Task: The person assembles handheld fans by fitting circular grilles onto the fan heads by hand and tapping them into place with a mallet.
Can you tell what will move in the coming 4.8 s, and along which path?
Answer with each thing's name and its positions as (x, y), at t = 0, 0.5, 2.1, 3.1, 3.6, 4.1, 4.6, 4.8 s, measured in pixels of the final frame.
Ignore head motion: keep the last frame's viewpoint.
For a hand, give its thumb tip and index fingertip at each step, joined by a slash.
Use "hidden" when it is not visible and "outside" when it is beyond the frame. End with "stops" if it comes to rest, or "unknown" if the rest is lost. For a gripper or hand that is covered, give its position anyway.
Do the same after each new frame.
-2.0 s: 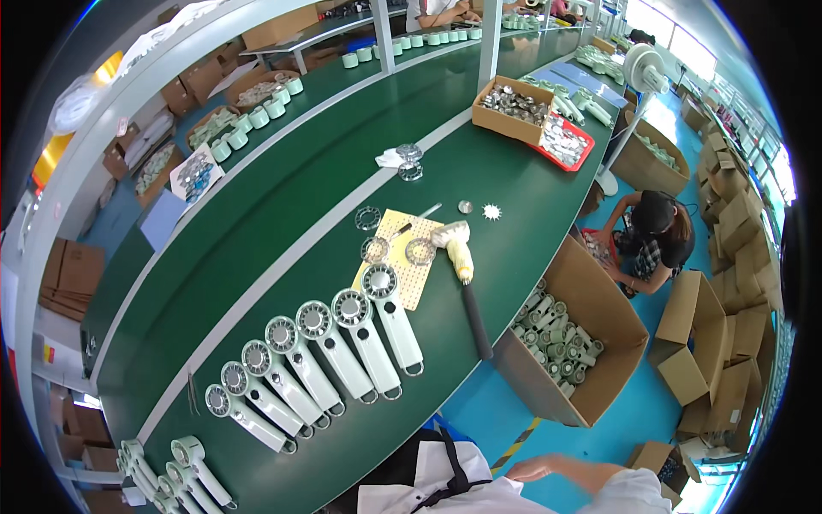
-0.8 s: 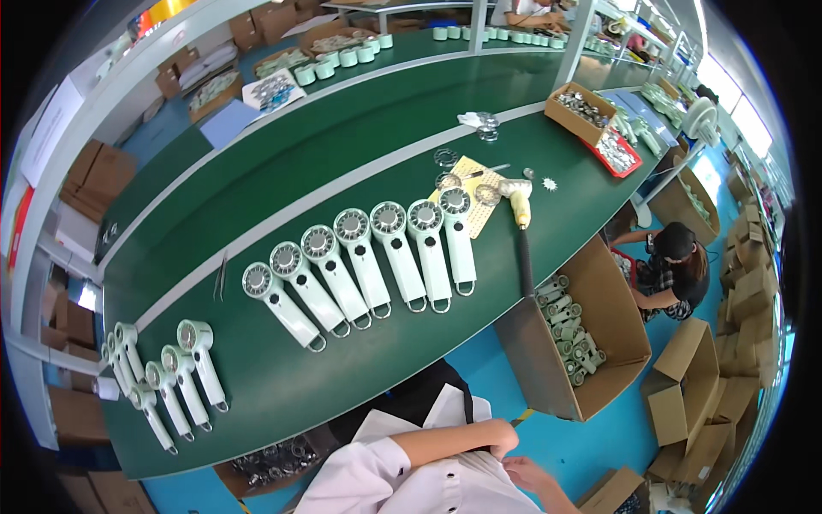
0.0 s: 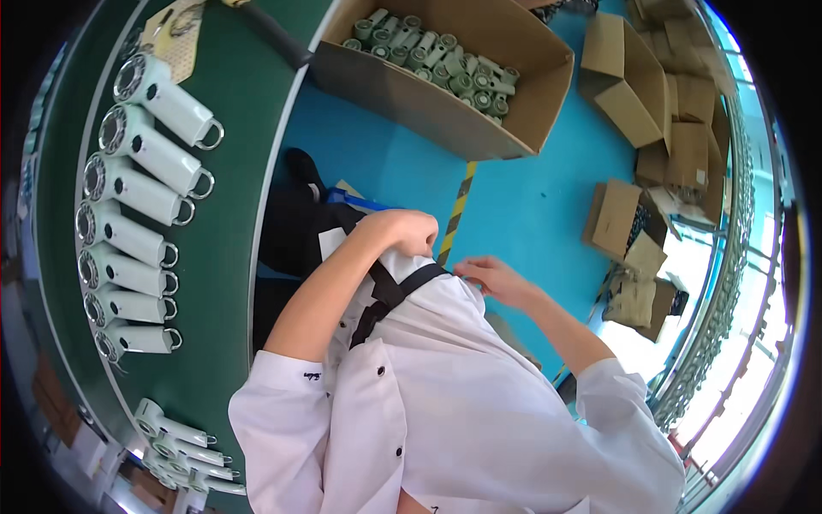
mint green handheld fan: (169, 425) (169, 425) (169, 425) (169, 425) (173, 427) (194, 416) (220, 393) (220, 391)
round chrome fan grille: (144, 66) (144, 66) (144, 66) (144, 66) (144, 66) (144, 66) (151, 68) (139, 103)
left hand: (428, 264)/(421, 257) (429, 267)/(426, 255) (426, 225)/(429, 221) (358, 346)/(347, 342) (195, 425)/(188, 439) (199, 407)/(204, 418) (234, 382)/(230, 396) (238, 381)/(231, 395)
right hand: (461, 283)/(453, 281) (458, 292)/(441, 272) (460, 280)/(453, 270) (318, 210)/(304, 208) (237, 406)/(228, 417) (134, 184)/(129, 179) (164, 70)/(171, 46) (153, 74)/(160, 56)

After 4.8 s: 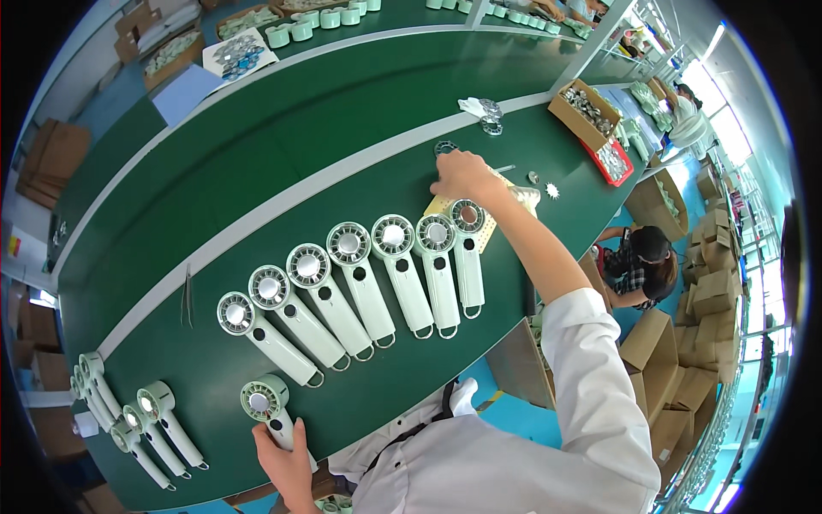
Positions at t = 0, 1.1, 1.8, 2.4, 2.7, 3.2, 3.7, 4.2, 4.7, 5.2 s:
mint green handheld fan: (276, 420) (297, 426) (286, 418) (305, 409) (310, 415) (308, 414) (308, 416) (308, 413) (302, 424) (317, 420)
round chrome fan grille: (430, 202) (287, 371) (299, 372) (317, 378) (303, 408) (293, 405) (288, 410) (297, 407) (293, 421) (312, 418)
left hand: (299, 427)/(273, 427) (317, 431)/(291, 433) (309, 423)/(285, 412) (318, 426)/(291, 419) (329, 433)/(300, 419) (324, 430)/(300, 416) (322, 429)/(302, 417) (302, 419)/(303, 420) (293, 433)/(297, 429) (309, 433)/(304, 428)
right hand: (440, 186)/(449, 178) (297, 366)/(287, 348) (306, 371)/(298, 353) (335, 362)/(329, 349) (321, 388)/(311, 379) (313, 384)/(304, 377) (307, 392)/(299, 386) (312, 389)/(305, 385) (317, 429)/(293, 366) (334, 432)/(305, 375)

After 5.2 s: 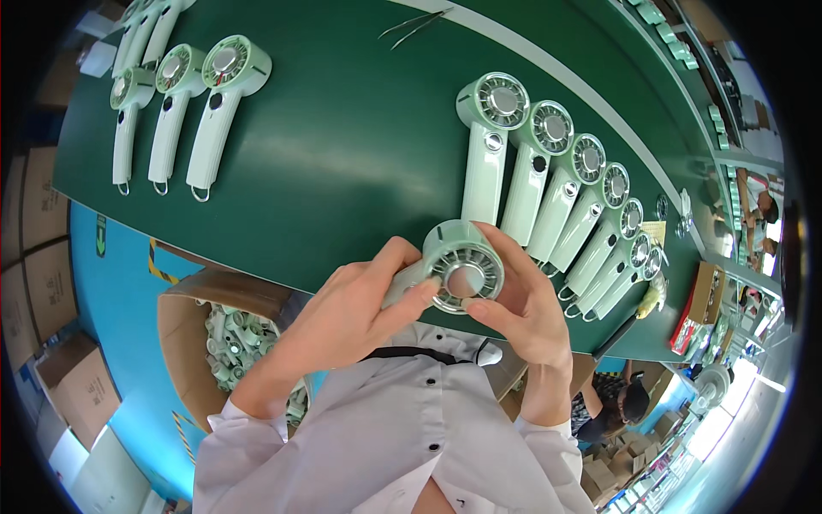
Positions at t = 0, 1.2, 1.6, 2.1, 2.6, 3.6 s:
mint green handheld fan: (434, 275) (404, 262) (412, 264) stops
round chrome fan grille: (465, 279) (430, 257) (444, 259) stops
tape-wrapped mallet with black handle: (638, 315) (547, 336) (519, 346) (524, 346) (538, 336) (530, 354)
left hand: (434, 287)/(411, 270) (416, 273)/(382, 270) (424, 280)/(388, 269) stops
right hand: (462, 311)/(476, 224) (541, 364)/(553, 340) (511, 370)/(517, 353) (518, 364)/(522, 350) (523, 353)/(528, 331) (520, 370)/(528, 351)

